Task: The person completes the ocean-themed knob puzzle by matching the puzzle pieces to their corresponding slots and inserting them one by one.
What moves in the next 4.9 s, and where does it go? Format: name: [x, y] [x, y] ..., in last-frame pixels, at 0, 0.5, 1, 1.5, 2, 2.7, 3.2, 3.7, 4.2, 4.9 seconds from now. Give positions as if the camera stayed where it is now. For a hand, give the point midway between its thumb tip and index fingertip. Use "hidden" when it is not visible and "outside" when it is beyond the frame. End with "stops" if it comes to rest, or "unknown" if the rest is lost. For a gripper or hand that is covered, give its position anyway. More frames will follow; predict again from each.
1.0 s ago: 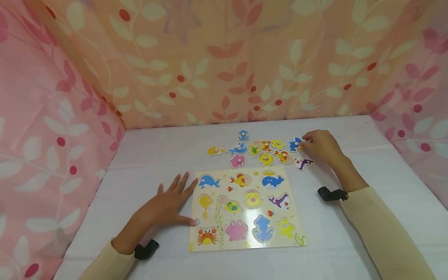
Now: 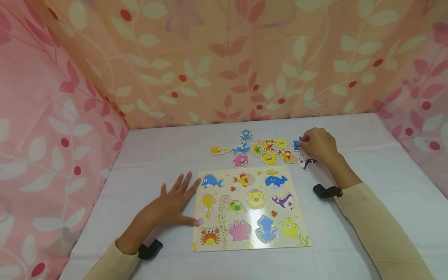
blue whale puzzle piece: [298, 144] [298, 142] [296, 142] [291, 152] [285, 165] [278, 174] [276, 178] stops
right hand: [300, 144] [301, 142] [299, 144] [295, 154] [290, 167] [282, 173] [277, 177] [276, 178] stops

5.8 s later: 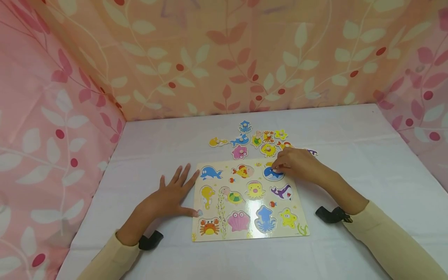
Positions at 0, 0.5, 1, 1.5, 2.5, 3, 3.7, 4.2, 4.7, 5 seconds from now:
right hand: [275, 172] [275, 172] [274, 172] [284, 160] [310, 150] [306, 153] [305, 152] [311, 153] stops

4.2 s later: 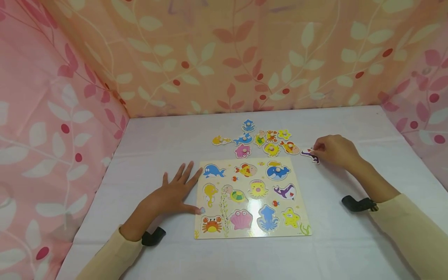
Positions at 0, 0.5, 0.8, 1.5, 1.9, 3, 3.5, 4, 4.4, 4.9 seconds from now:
purple shark puzzle piece: [310, 155] [311, 155] [311, 156] [314, 153] [309, 160] [289, 187] [284, 191] stops
right hand: [314, 154] [313, 153] [313, 153] [319, 153] [315, 161] [292, 190] [288, 195] [287, 196] stops

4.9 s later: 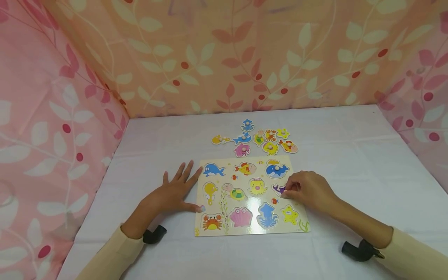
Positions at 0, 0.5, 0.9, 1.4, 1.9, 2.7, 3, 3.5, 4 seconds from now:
right hand: [285, 196] [285, 197] [288, 188] [296, 161] [294, 147] [290, 145] stops

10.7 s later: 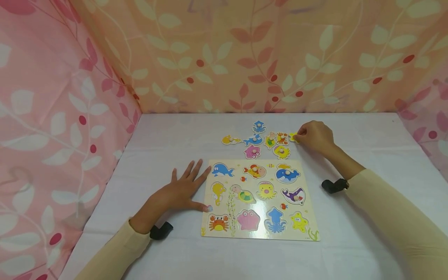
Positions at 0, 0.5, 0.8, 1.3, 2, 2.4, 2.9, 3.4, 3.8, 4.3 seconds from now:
yellow starfish puzzle piece: [294, 137] [298, 145] [298, 146] [299, 145] [300, 149] [301, 165] [301, 196] [300, 215] [299, 220] [299, 220]
right hand: [297, 137] [300, 144] [301, 145] [303, 145] [303, 149] [304, 166] [301, 199] [301, 218] [300, 223] [300, 225]

